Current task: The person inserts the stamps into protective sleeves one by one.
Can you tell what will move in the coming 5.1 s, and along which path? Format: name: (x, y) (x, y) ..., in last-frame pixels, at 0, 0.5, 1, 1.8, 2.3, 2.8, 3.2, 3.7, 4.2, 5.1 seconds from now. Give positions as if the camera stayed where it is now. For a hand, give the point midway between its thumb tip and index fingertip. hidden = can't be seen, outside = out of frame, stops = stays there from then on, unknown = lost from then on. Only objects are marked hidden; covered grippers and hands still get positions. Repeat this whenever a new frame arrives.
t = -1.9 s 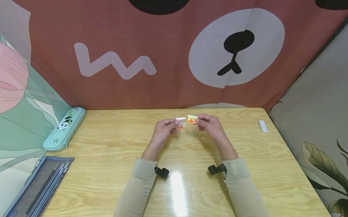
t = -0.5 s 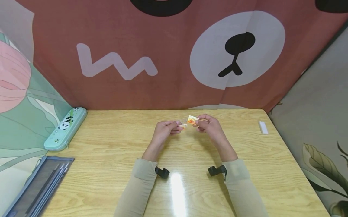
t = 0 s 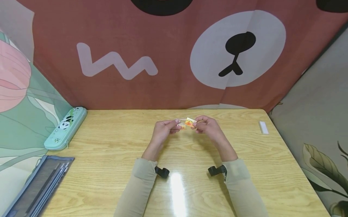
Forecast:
left hand: (181, 122) (182, 122) (182, 122) (183, 123) (185, 126) (185, 125) (186, 126) stops

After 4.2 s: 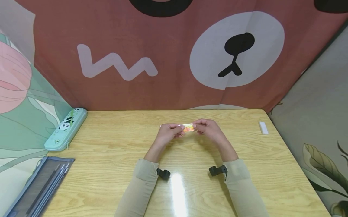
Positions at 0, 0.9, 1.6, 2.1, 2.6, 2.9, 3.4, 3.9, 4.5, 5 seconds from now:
clear plastic stamp sleeve: (186, 128) (186, 128) (189, 126) (189, 126) (190, 125) stops
left hand: (187, 128) (187, 128) (189, 125) (190, 126) stops
right hand: (194, 125) (193, 126) (196, 124) (197, 125) (198, 124) (198, 124) (199, 122) (210, 120) (219, 124) (219, 132)

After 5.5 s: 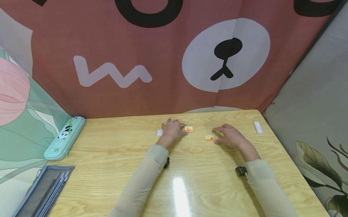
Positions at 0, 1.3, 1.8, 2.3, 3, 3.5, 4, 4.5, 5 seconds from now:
orange and yellow stamp: (210, 138) (210, 138) (210, 138) (210, 138) (210, 133) (202, 128) (192, 127) stops
clear plastic stamp sleeve: hidden hidden hidden hidden (205, 119) (183, 122) (180, 124) (180, 126) (181, 128)
left hand: (188, 129) (205, 125) (209, 126) (209, 125) (203, 121) (187, 123) (179, 122) (181, 127) (181, 130)
right hand: (215, 136) (212, 137) (212, 137) (212, 138) (213, 133) (204, 128) (196, 124) (198, 125) (200, 125)

